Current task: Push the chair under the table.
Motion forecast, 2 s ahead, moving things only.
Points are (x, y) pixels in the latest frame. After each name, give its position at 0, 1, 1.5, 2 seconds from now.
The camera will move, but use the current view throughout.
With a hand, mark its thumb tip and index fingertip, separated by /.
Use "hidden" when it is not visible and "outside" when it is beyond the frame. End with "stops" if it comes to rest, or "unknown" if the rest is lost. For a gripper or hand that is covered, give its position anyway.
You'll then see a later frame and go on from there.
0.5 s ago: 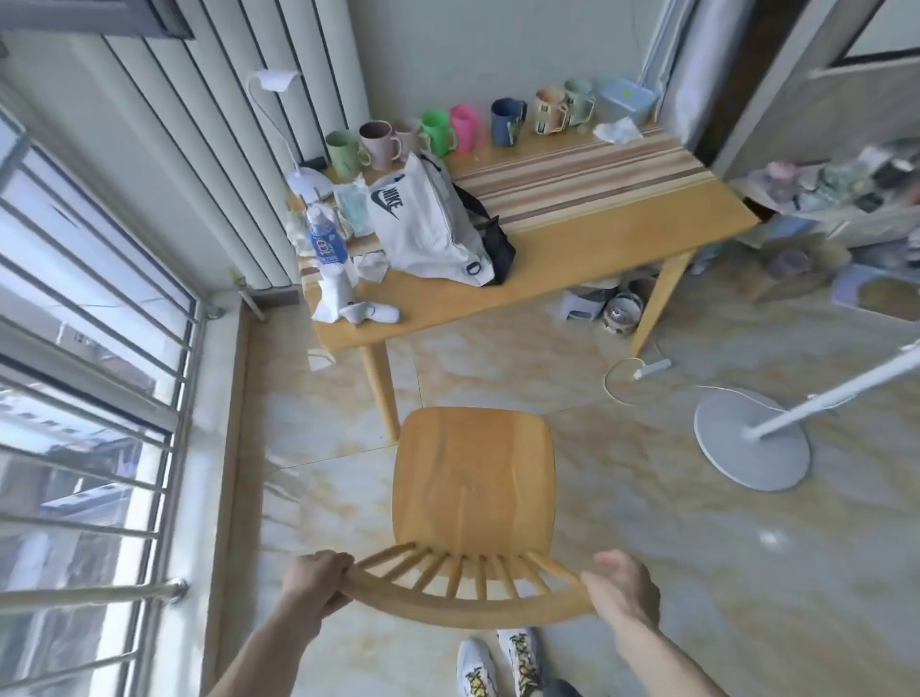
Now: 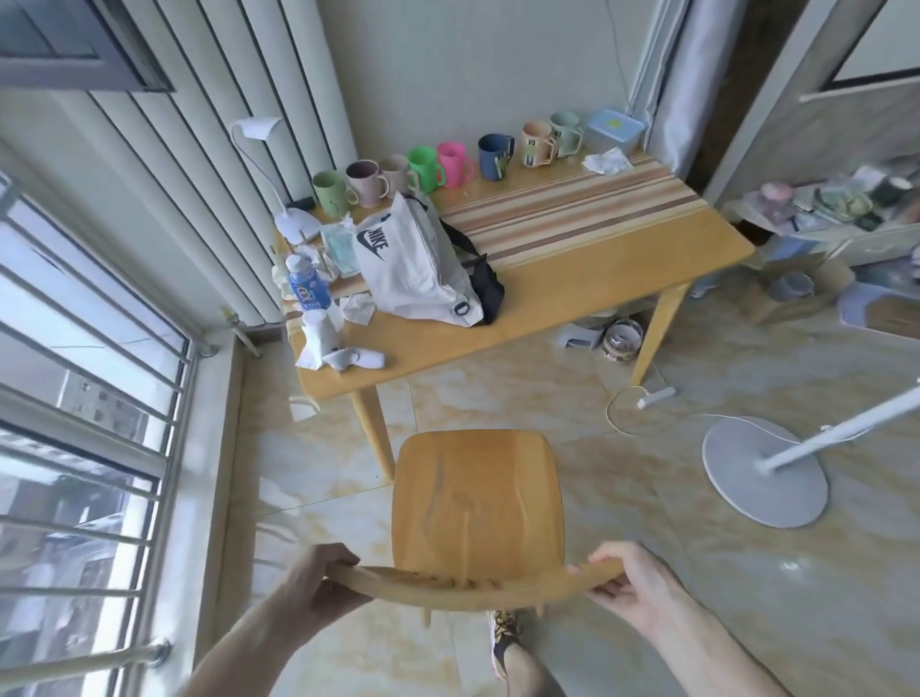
wooden spindle-back chair: (476, 553) (564, 313) (554, 317) (551, 321)
left hand: (365, 559)/(365, 559) (492, 324)/(495, 335) (488, 332)/(487, 335) (482, 317)/(459, 324)
right hand: (588, 577)/(595, 563) (627, 286)/(633, 277) (623, 291)/(624, 285) (622, 292)/(631, 296)

